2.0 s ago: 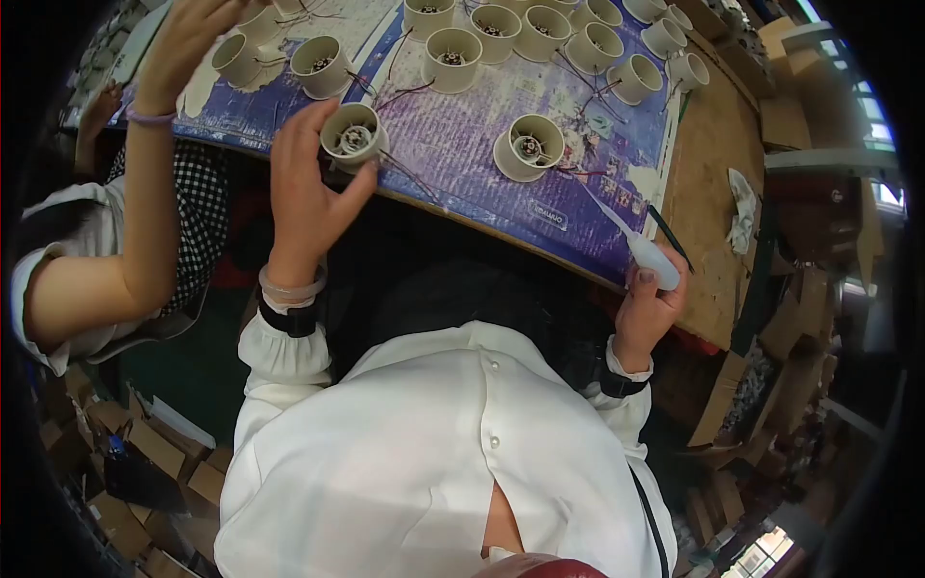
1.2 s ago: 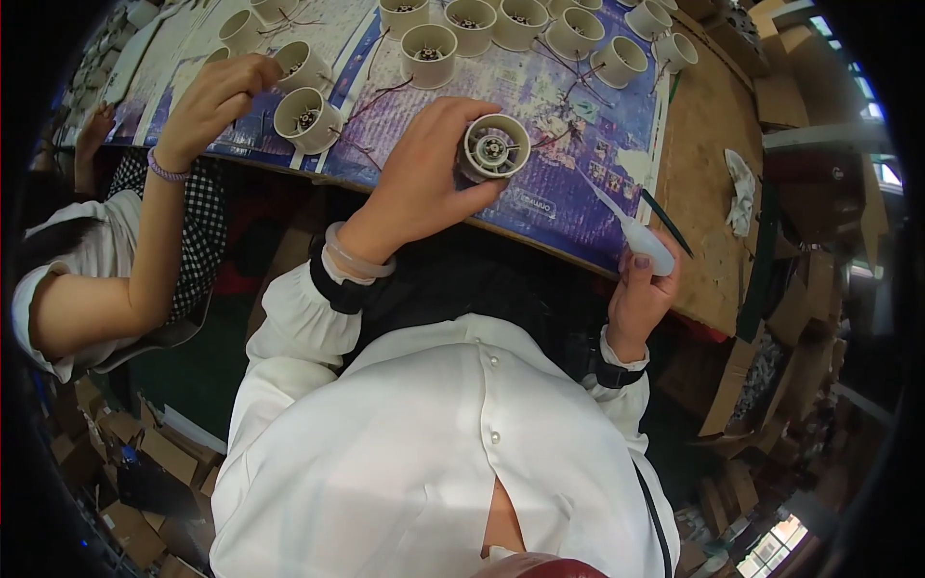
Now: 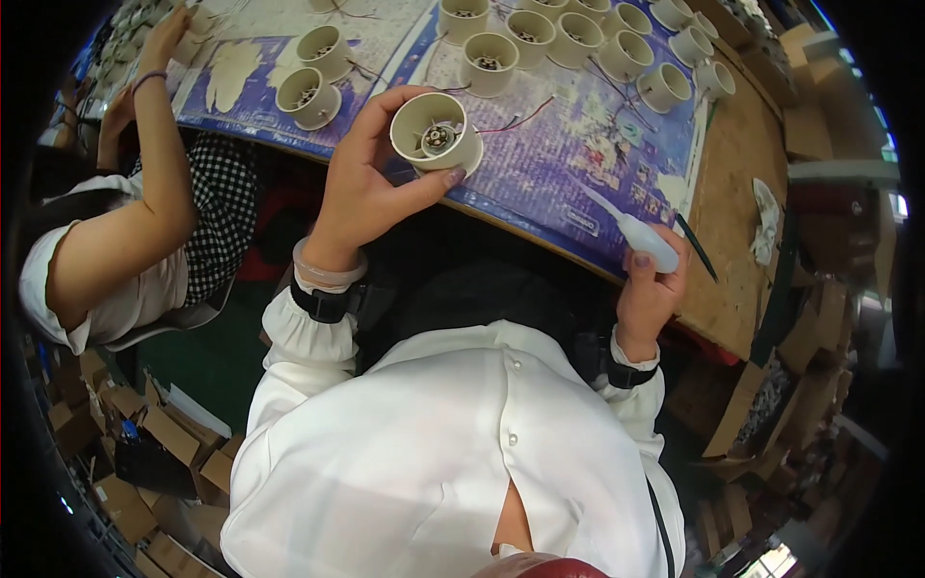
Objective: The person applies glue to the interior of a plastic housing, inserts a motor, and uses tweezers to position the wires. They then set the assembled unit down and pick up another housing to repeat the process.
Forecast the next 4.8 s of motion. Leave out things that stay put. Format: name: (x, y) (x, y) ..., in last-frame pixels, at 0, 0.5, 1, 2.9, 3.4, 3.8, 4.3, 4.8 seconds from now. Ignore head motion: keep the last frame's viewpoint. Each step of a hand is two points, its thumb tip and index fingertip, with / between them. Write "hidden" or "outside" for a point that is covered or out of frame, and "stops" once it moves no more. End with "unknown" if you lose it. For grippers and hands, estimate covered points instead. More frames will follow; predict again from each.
glue bottle with long nozzle: (646, 241) (629, 245) (627, 247) (645, 263) (650, 270) stops
cream motor housing with wires: (435, 134) (474, 160) (473, 160) (506, 193) (507, 197) stops
left hand: (449, 176)/(428, 96) (479, 211)/(476, 106) (479, 215)/(474, 106) (494, 232)/(521, 146) (492, 235)/(519, 151) stops
right hand: (640, 249)/(651, 226) (619, 250)/(630, 228) (616, 254)/(628, 232) (623, 270)/(650, 248) (626, 277)/(658, 254) stops

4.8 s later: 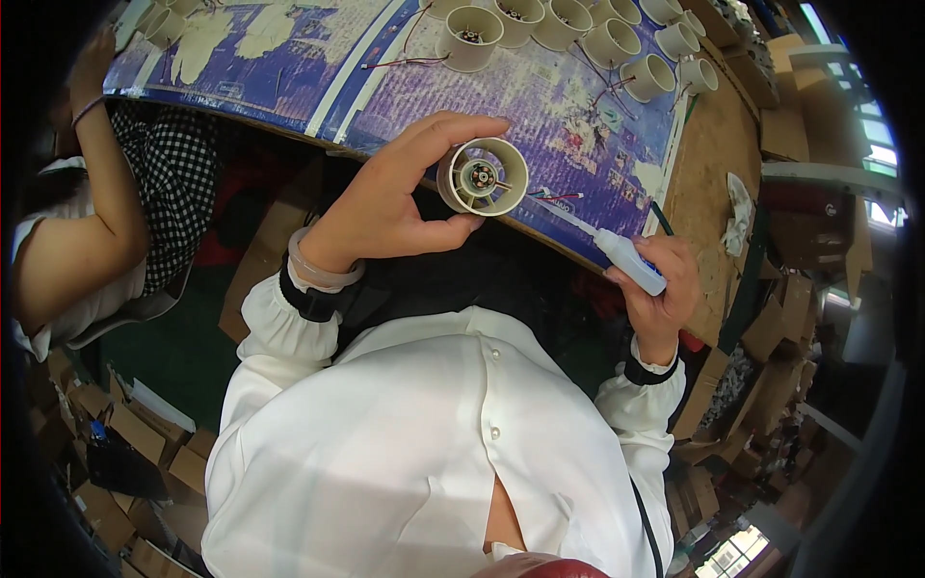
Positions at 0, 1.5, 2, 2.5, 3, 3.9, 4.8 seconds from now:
glue bottle with long nozzle: (627, 260) (662, 250) (652, 246) (647, 245) (634, 236) (596, 191) (600, 197)
cream motor housing with wires: (484, 176) (226, 26) stops
cream motor housing with wires: (470, 38) (481, 44) (520, 102) (459, 93) (471, 111) hidden (464, 117)
left hand: (464, 219)/(499, 130) (451, 67)/(461, 33) (518, 112)/(556, 76) (473, 95)/(432, 70) (466, 139)/(469, 64) unknown
right hand: (602, 266)/(639, 242) (656, 263)/(665, 233) (646, 260)/(655, 230) (642, 258)/(646, 230) (627, 243)/(633, 218) (580, 199)/(595, 177) (585, 205)/(600, 184)

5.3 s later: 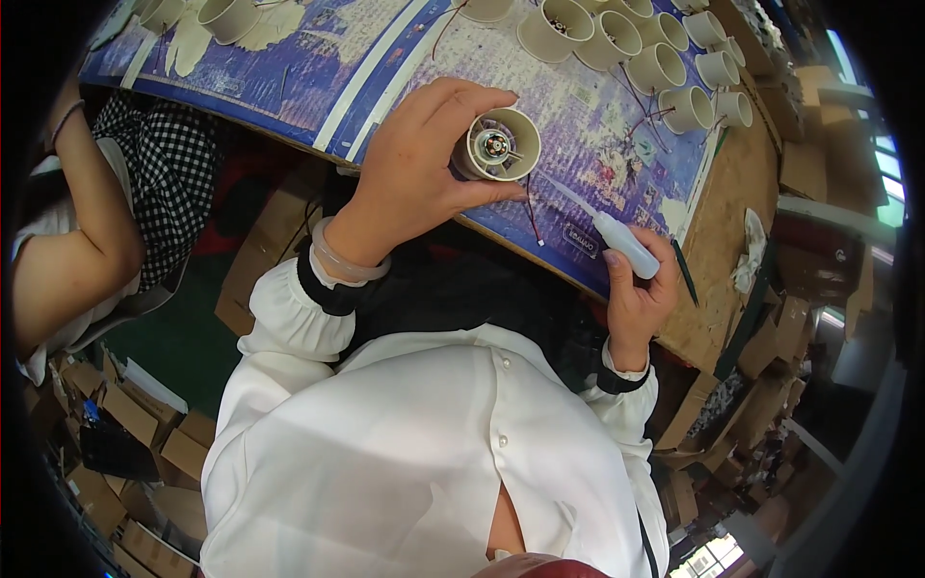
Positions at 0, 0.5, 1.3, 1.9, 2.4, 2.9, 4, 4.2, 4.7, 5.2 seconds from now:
glue bottle with long nozzle: (624, 243) (625, 248) (627, 248) (689, 262) (679, 255) (667, 257) (654, 249) (648, 246) (630, 238) (628, 239)
cream motor housing with wires: (499, 144) (500, 147) (500, 149) (438, 123) (273, 39) (263, 40) stops
cream motor housing with wires: (486, 6) (486, 6) (486, 6) (486, 6) (486, 6) (453, 19) (497, 143) (501, 130) (492, 121) (499, 131)
left hand: (510, 188)/(511, 103) (514, 191)/(512, 105) (512, 190)/(515, 107) (464, 166)/(445, 72) (309, 26)/outside (462, 35)/outside (506, 182)/(509, 100) (518, 183)/(507, 86) (512, 172)/(493, 68) (518, 190)/(499, 76)
right hand: (603, 249)/(630, 232) (606, 252)/(634, 235) (609, 253)/(638, 234) (683, 268)/(681, 242) (679, 263)/(674, 237) (667, 266)/(665, 235) (653, 256)/(652, 228) (646, 251)/(646, 225) (622, 245)/(630, 223) (613, 247)/(627, 223)

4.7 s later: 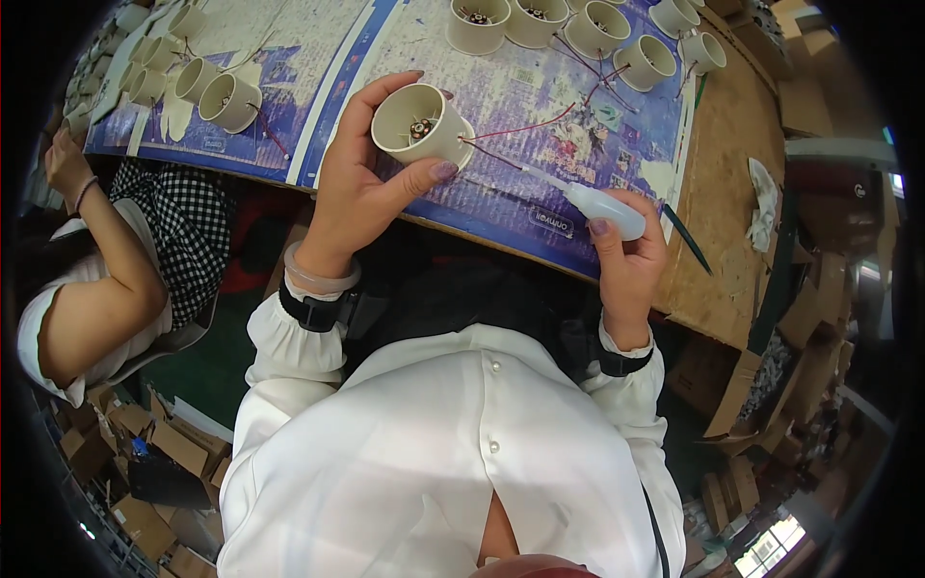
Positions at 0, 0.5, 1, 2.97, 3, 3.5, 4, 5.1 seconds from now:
glue bottle with long nozzle: (604, 210) (603, 212) (608, 214) (604, 244) (604, 244) (608, 251) stops
cream motor housing with wires: (419, 126) (425, 133) (444, 143) (447, 152) (447, 153) (448, 154) hidden (446, 162)
left hand: (451, 168)/(415, 77) (461, 183)/(418, 83) (465, 186)/(438, 92) (483, 194)/(457, 104) stops
right hand: (594, 218)/(602, 195) (586, 222)/(600, 195) (596, 223)/(607, 200) (578, 251)/(614, 226) (575, 252)/(613, 225) (583, 256)/(616, 233) (581, 256)/(616, 234) (574, 259)/(611, 239)

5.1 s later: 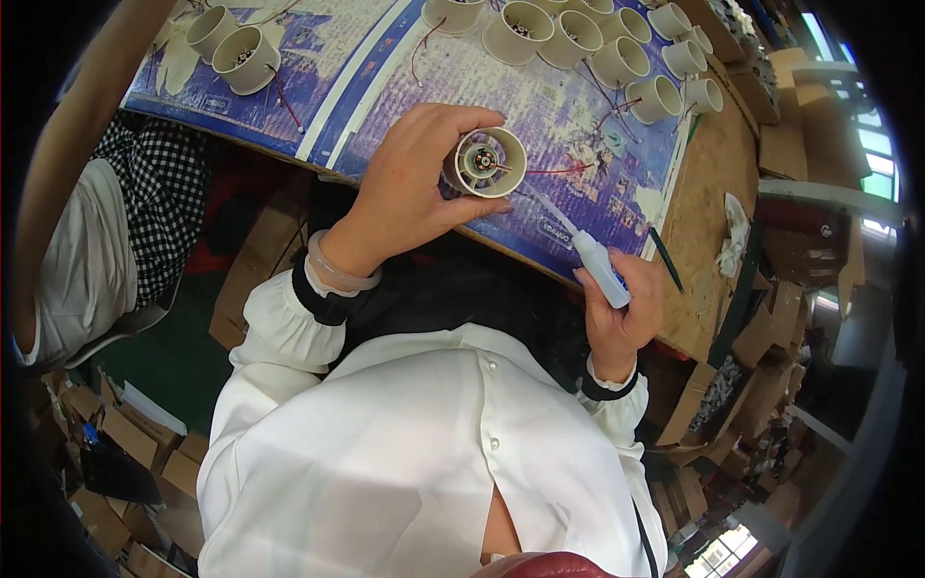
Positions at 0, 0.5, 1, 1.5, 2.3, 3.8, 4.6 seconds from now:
glue bottle with long nozzle: (600, 267) (619, 263) (668, 243) (654, 239) (644, 217) (612, 233) (616, 236)
cream motor housing with wires: (486, 162) (476, 157) (317, 74) (299, 57) stops
cream motor housing with wires: (454, 10) (454, 10) (454, 10) (447, 7) (486, 130) (479, 128) (500, 150)
left hand: (500, 201)/(499, 121) (491, 197)/(487, 117) (323, 101)/(310, 33) (444, 21)/outside (488, 166)/(497, 94) (495, 181)/(479, 82) (502, 195)/(508, 105)
right hand: (571, 268)/(611, 253) (597, 266)/(629, 252) (677, 255)/(665, 227) (662, 249)/(648, 216) (652, 226)/(635, 198) (601, 237)/(612, 217) (608, 241)/(616, 221)

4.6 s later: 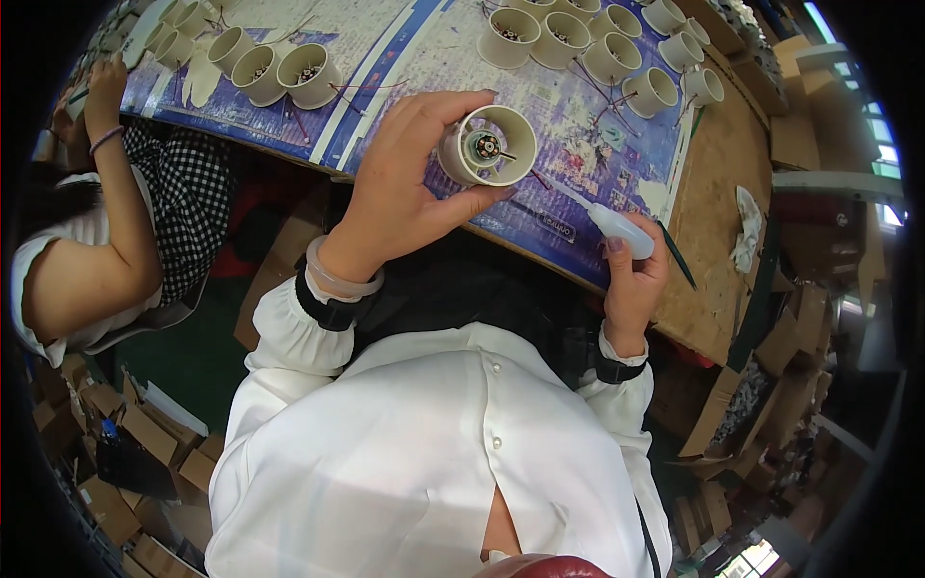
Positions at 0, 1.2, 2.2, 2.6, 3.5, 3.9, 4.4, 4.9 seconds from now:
glue bottle with long nozzle: (619, 230) (622, 244) (610, 259) (641, 255) (676, 236) (662, 240) (656, 235) (647, 260)
cream motor housing with wires: (260, 75) (260, 75) (260, 75) (260, 75) (260, 75) (260, 75) (260, 75) (260, 33)
cream motor housing with wires: (309, 75) (309, 75) (309, 75) (309, 75) (309, 75) (309, 75) (309, 75) (305, 18)
cream motor housing with wires: (490, 146) (487, 154) (483, 156) (473, 150) (361, 74) (361, 74) (361, 74) (363, 17)
cream motor housing with wires: (507, 36) (507, 36) (507, 36) (507, 36) (507, 36) (491, 71) (503, 129) (503, 129)
left hand: (497, 189)/(492, 103) (493, 193)/(490, 114) (491, 195)/(485, 116) (474, 187)/(471, 113) (508, 67)/(507, 4) (498, 94)/(501, 38) (361, 118)/(323, 52) (383, 33)/outside
right hand: (610, 234)/(619, 216) (601, 250)/(628, 230) (586, 261)/(621, 245) (619, 258)/(647, 242) (692, 252)/(667, 219) (657, 245)/(649, 218) (638, 240)/(646, 219) (633, 264)/(646, 246)

